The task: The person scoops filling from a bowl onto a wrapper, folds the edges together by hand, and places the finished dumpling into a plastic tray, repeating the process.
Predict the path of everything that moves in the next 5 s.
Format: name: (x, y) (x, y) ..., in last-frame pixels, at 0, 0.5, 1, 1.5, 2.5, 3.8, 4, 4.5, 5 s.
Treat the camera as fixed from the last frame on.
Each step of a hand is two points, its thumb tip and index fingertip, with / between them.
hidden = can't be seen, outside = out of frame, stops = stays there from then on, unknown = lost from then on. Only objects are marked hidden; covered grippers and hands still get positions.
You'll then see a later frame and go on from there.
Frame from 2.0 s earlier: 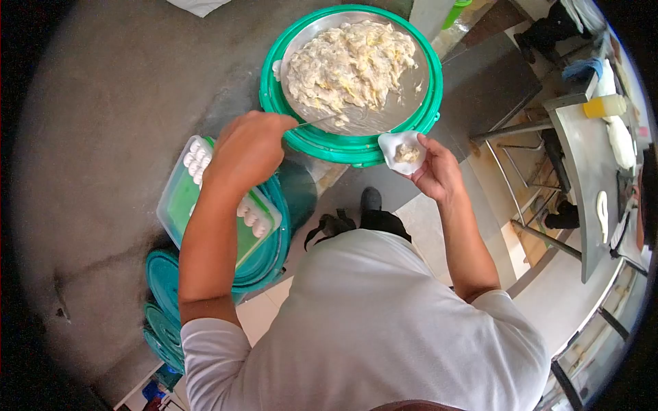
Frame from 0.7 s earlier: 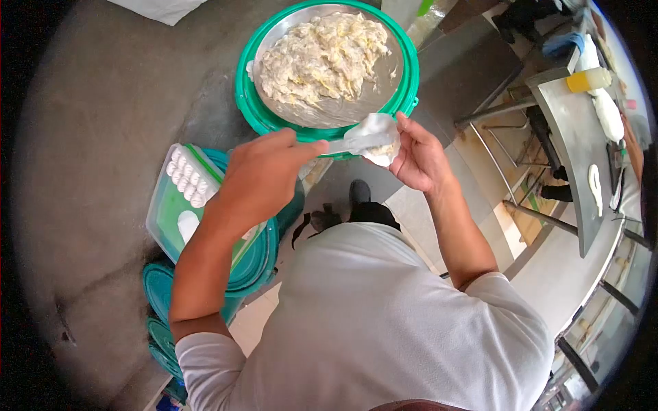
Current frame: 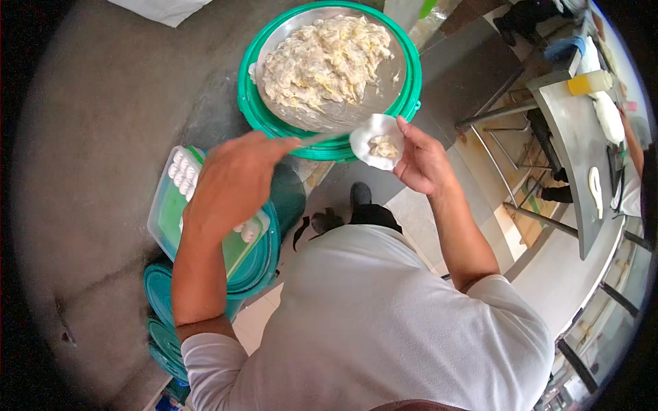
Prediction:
metal spreading knife: (324, 138) (282, 127) stops
white dumpling wrapper: (378, 142) (320, 134) (227, 224) (205, 286) (200, 314) (204, 306) (207, 302) (204, 301) (218, 293)
left hand: (273, 158)/(293, 142) (302, 133)/(315, 123) (233, 261)/(217, 218) (205, 308)/(181, 290) (199, 334)/(181, 316) (195, 321)/(181, 313) (198, 316)/(183, 307) (188, 314)/(183, 309) (191, 294)/(204, 283)
right hand: (403, 116)/(379, 118) (332, 132)/(322, 113) (238, 253)/(215, 225) (210, 302)/(193, 288) (195, 329)/(184, 327) (195, 320)/(188, 320) (197, 317)/(187, 315) (193, 316)/(187, 311) (207, 307)/(194, 302)

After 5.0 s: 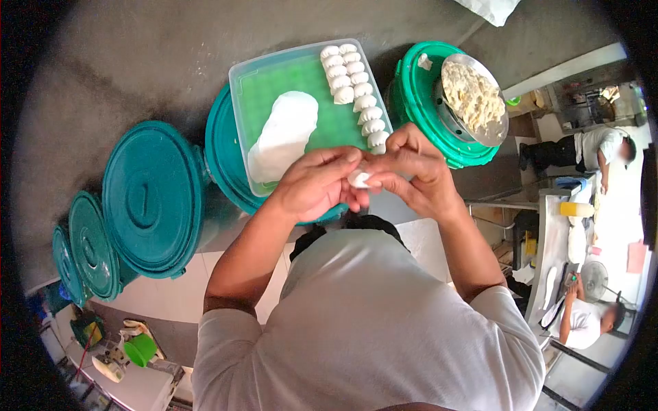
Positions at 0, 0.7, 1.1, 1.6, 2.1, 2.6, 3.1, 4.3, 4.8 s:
white dumpling wrapper: (360, 179) (355, 131) (351, 110) (348, 104) stops
white dumpling wrapper: hidden hidden hidden hidden hidden (286, 128) (286, 121) (292, 123) (371, 80)
stack of white wrappers: (283, 136) (283, 136) (283, 136) (283, 136) (283, 136) (279, 149) (279, 147) (282, 150) (296, 134)
left hand: (350, 153)/(370, 155) (359, 137)/(353, 116) (352, 112)/(354, 98) (349, 111)/(343, 84) (269, 104)/(239, 84) (253, 141)/(241, 124) (281, 135)/(286, 117) (281, 144)/(293, 119) (278, 130)/(270, 99)
right hand: (374, 179)/(374, 159) (388, 129)/(387, 139) (398, 137)/(400, 143) (400, 132)/(402, 135) (336, 82)/(330, 62) (287, 114)/(273, 111) (293, 121)/(297, 111) (296, 116)/(299, 113) (387, 62)/(368, 54)

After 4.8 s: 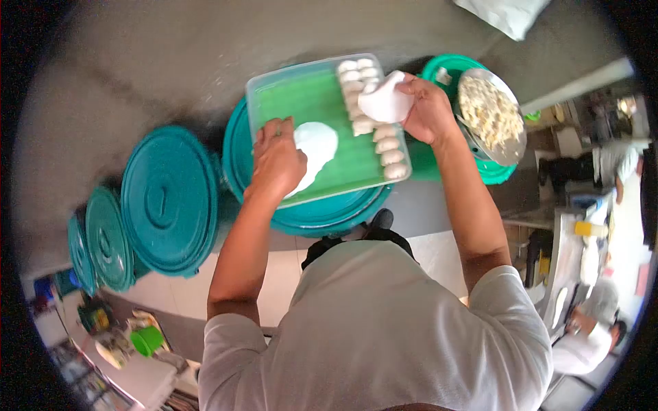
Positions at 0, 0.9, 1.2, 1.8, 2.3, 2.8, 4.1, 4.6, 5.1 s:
metal spreading knife: (468, 127) (496, 132) (487, 132) (487, 147) (490, 142) (484, 135) (485, 148) (507, 169) (510, 176)
white dumpling wrapper: (385, 100) (502, 190) (507, 186) (506, 180) (510, 177) (506, 179) (507, 181) (513, 182) (514, 183)
stack of white wrappers: (311, 150) (300, 145) stops
left hand: (293, 146)/(286, 115) (488, 126)/(489, 125) (483, 127)/(486, 127) (482, 137)/(484, 137) (487, 138)/(491, 138) (481, 131)/(483, 127) (482, 137)/(485, 138) (501, 162)/(511, 163) (507, 165)/(514, 167)
right hand: (401, 82)/(381, 73) (519, 187)/(507, 179) (523, 182)/(511, 175) (522, 176)/(511, 168) (523, 175)/(514, 168) (521, 177)/(511, 170) (520, 177)/(511, 171) (529, 180)/(518, 170) (532, 180)/(519, 171)

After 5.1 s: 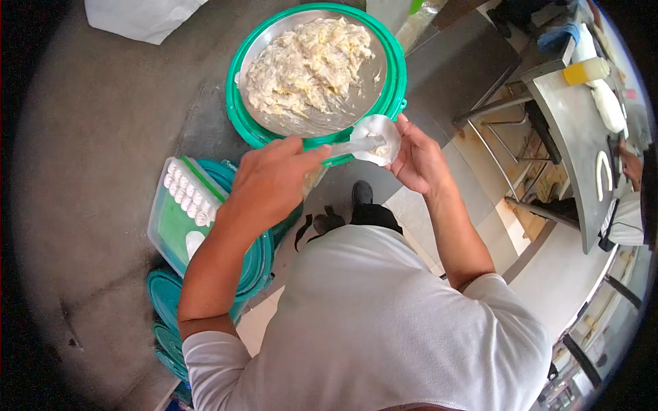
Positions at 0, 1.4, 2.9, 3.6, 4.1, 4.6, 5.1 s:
metal spreading knife: (347, 148) (250, 120) stops
white dumpling wrapper: (375, 140) (194, 266) (182, 329) (182, 318) (178, 314) (183, 314) (186, 316)
left hand: (304, 165)/(328, 147) (207, 288)/(191, 245) (198, 334)/(176, 316) (202, 323)/(183, 307) (197, 322)/(178, 307) stops
right hand: (405, 111)/(378, 113) (222, 285)/(197, 246) (192, 327)/(187, 324) (188, 325)/(181, 321) (188, 320)/(179, 316) (191, 319)/(184, 316) (193, 320)/(185, 315)

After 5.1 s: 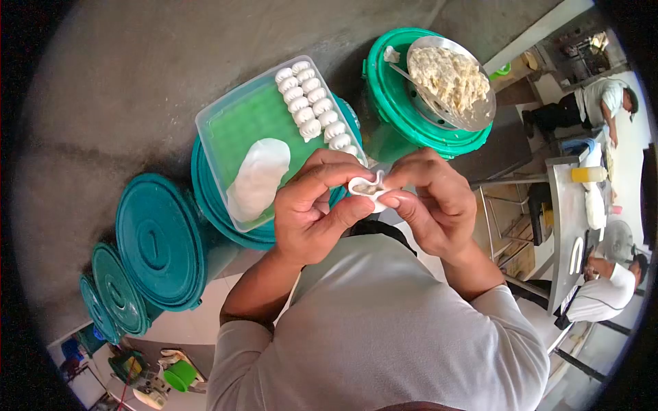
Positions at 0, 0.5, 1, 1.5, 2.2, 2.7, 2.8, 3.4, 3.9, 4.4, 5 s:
white dumpling wrapper: (369, 189) (374, 191) (422, 172) (374, 189) (302, 195) (330, 176) (332, 175) (315, 145) (316, 139) hidden hidden
white dumpling wrapper: hidden hidden hidden hidden hidden hidden hidden hidden hidden (264, 166) (249, 166)
left hand: (373, 203)/(367, 171) (367, 195)/(360, 173) (415, 167)/(410, 151) (360, 184)/(356, 176) (287, 182)/(303, 172) (336, 183)/(330, 157) (338, 181)/(330, 156) (314, 150)/(314, 133) (316, 145)/(300, 121) (222, 179)/(209, 170) (252, 181)/(253, 162)
right hand: (386, 197)/(385, 184) (389, 185)/(390, 173) (429, 165)/(431, 154) (379, 180)/(379, 170) (317, 200)/(309, 182) (343, 162)/(351, 171) (344, 162)/(352, 171) (362, 152)/(366, 157) (364, 149)/(368, 152) (247, 154)/(240, 153) (255, 171)/(264, 157)

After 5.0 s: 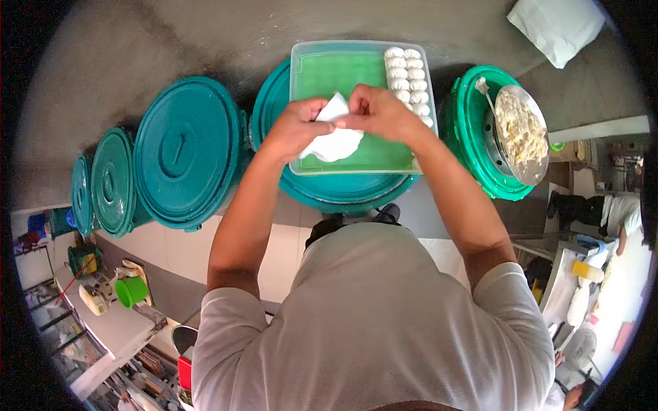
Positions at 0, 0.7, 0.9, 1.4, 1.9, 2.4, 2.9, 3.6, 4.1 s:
metal spreading knife: (495, 114) (495, 114) (495, 114) (495, 114) (503, 140) (511, 157) (529, 181) (511, 162) (525, 186)
white dumpling wrapper: (338, 113) (351, 114) (396, 97) (533, 177) (525, 216) (529, 205) (526, 199) (527, 198) (533, 198)
stack of white wrappers: (330, 139) (330, 135) (328, 132) (353, 131) stops
left hand: (333, 128)/(341, 112) (323, 130)/(337, 106) (318, 129)/(327, 102) (457, 102)/(462, 82) (503, 121)/(507, 116) (512, 152)/(514, 150) (526, 172)/(535, 174) (515, 150)/(517, 151) (520, 181)/(526, 181)
right hand: (343, 121)/(357, 113) (362, 111)/(365, 98) (417, 81)/(404, 68) (552, 179)/(543, 164) (542, 220)/(531, 207) (544, 207)/(535, 196) (541, 199)/(533, 189) (541, 201)/(534, 189) (546, 200)/(539, 189)

